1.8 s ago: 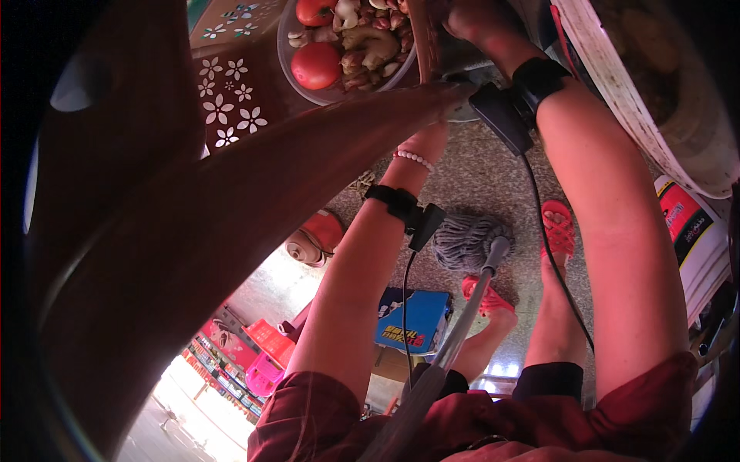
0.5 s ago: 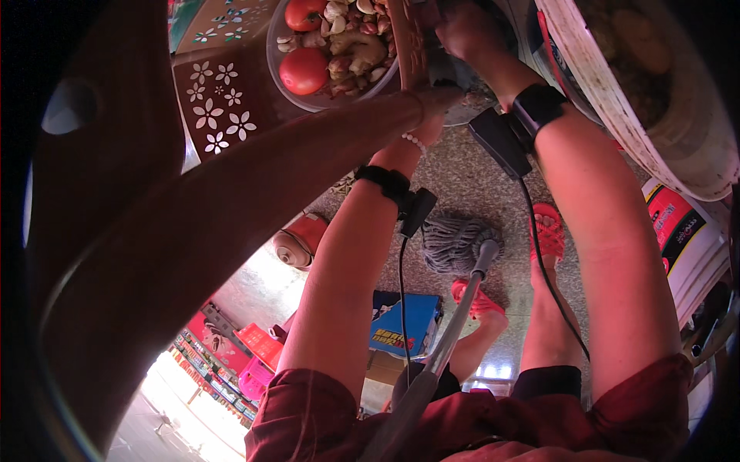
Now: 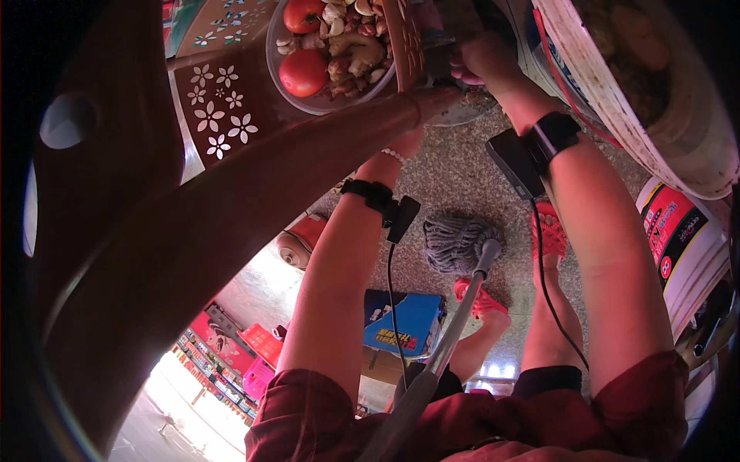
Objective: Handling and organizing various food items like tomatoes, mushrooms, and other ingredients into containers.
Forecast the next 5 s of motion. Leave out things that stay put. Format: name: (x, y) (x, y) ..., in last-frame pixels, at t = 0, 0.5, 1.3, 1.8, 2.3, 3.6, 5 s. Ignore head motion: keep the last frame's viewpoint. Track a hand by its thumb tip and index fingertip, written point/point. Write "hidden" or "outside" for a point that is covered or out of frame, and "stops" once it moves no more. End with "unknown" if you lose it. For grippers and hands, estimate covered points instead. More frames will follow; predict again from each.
flat red and blue box: (432, 35) (429, 26) (421, 21) (426, 21) (429, 14) hidden hidden
left hand: (430, 104)/(431, 88) (424, 120)/(417, 104) (405, 156)/(388, 134) (409, 155)/(397, 134) (391, 203)/(379, 179) (346, 355)/(350, 350) (410, 430)/(413, 423)
right hand: (458, 47)/(454, 43) (445, 37)/(441, 26) (437, 45)/(446, 38) (443, 44)/(449, 34) (430, 102)/(428, 74) (586, 354)/(588, 352) (636, 421)/(636, 418)

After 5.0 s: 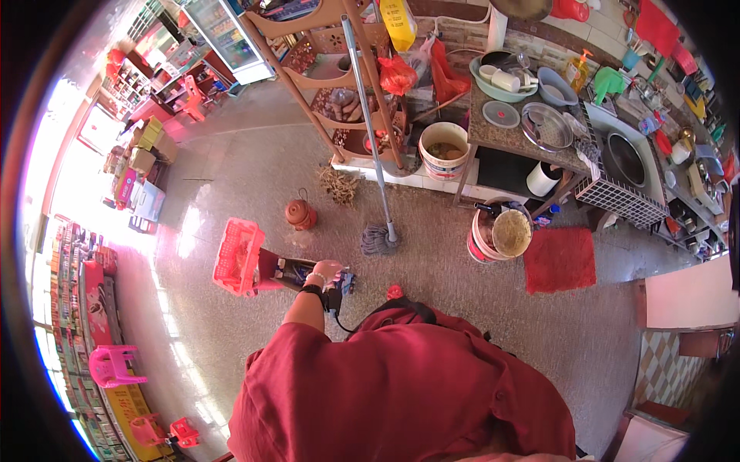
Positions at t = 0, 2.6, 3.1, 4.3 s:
left hand: (339, 267)/(340, 267) (384, 140)/(380, 140) (372, 142)/(368, 146) (375, 150)/(368, 140)
right hand: (529, 385)/(528, 386) (410, 137)/(410, 141) (408, 131)/(409, 133) (404, 138)/(406, 140)

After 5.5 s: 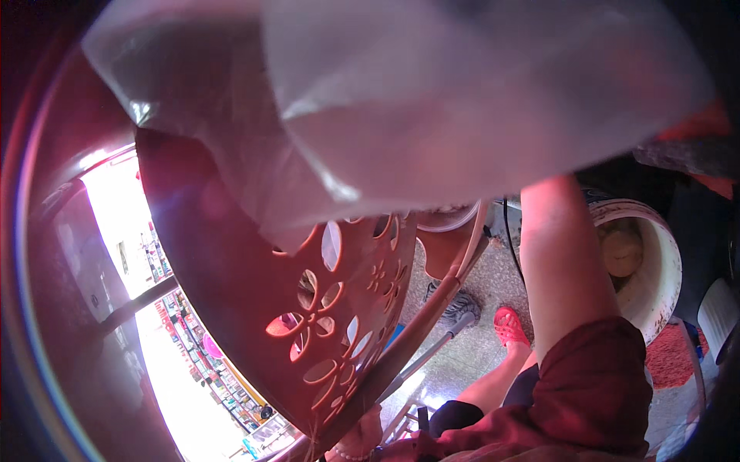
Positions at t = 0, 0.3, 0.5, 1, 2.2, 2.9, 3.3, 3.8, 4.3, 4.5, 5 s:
left hand: (359, 408)/(326, 388) (361, 409)/(322, 392) (354, 412)/(319, 397) (358, 409)/(333, 391) (363, 408)/(352, 392) (366, 409)/(358, 391) (383, 409)/(371, 385) (361, 405)/(352, 388) (363, 398)/(357, 379) unknown
right hand: (501, 95)/(509, 73) (499, 97)/(514, 62) (492, 105)/(510, 63) (499, 97)/(520, 72) (505, 78)/(510, 59) (519, 77)/(524, 74) (512, 98)/(526, 100) (500, 107)/(509, 106) (557, 75)/(558, 85) (522, 60)/(518, 75) (522, 68)/(517, 77)

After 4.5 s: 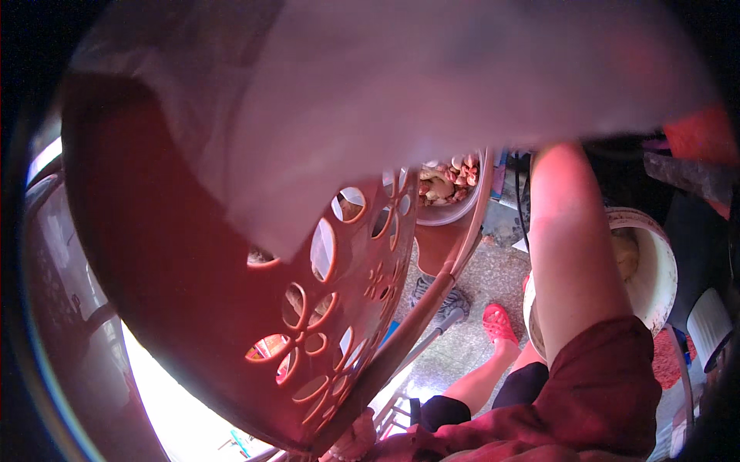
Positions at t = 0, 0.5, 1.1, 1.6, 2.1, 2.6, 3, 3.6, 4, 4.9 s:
right hand: (527, 54)/(520, 70) (526, 62)/(520, 71) (516, 99)/(512, 98) (505, 98)/(499, 94) (474, 90)/(481, 93) (506, 100)/(499, 106) (517, 94)/(525, 105) (508, 118)/(513, 118) (513, 107)/(532, 91) (511, 109)/(504, 110)

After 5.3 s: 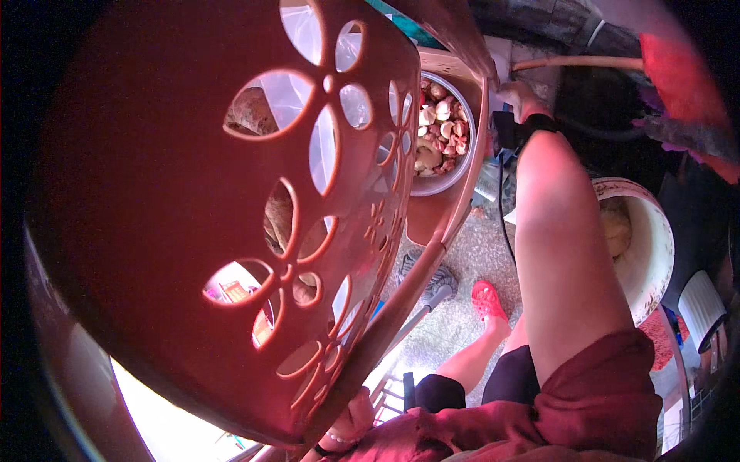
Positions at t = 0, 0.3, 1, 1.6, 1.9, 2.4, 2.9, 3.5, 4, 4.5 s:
wooden stick: (578, 61) (578, 61) (578, 61) (578, 61) (571, 66) (561, 74) (565, 68) (569, 65) (569, 68) (565, 73)
flat red and blue box: hidden hidden hidden (496, 165) (496, 165) (495, 146) (488, 157) (485, 156) (480, 155) (489, 152)
left hand: (364, 393)/(322, 379) (370, 385)/(343, 378) (356, 379)/(349, 355) (451, 353)/(452, 349) (509, 223)/(509, 217) (492, 157)/(494, 157) (481, 171)/(477, 165) (481, 165)/(481, 166) (479, 175)/(476, 163) (478, 164)/(476, 161)
right hand: (496, 91)/(495, 94) (499, 99)/(497, 101) (499, 79)/(508, 81) (595, 86)/(595, 88) (594, 120)/(595, 118) (598, 51)/(592, 42) (606, 75)/(609, 66) (604, 68)/(610, 60) (600, 69)/(618, 70) (593, 69)/(615, 69)

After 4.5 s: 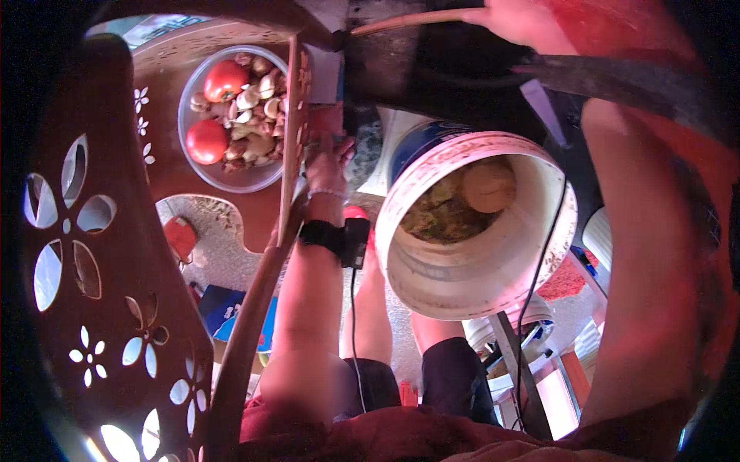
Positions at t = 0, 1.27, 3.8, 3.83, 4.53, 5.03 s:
wooden stick: (422, 17) (431, 25) (382, 16) (393, 13) hidden hidden
left hand: (320, 134)/(320, 132) (322, 130)/(318, 126) (313, 133)/(327, 137) (317, 131)/(330, 135) (331, 130)/(338, 133) (339, 128)/(348, 134)
right hand: (461, 10)/(492, 10) (502, 17)/(529, 15) (448, 2)/outside (467, 4)/outside (475, 4)/outside (322, 20)/(309, 7)

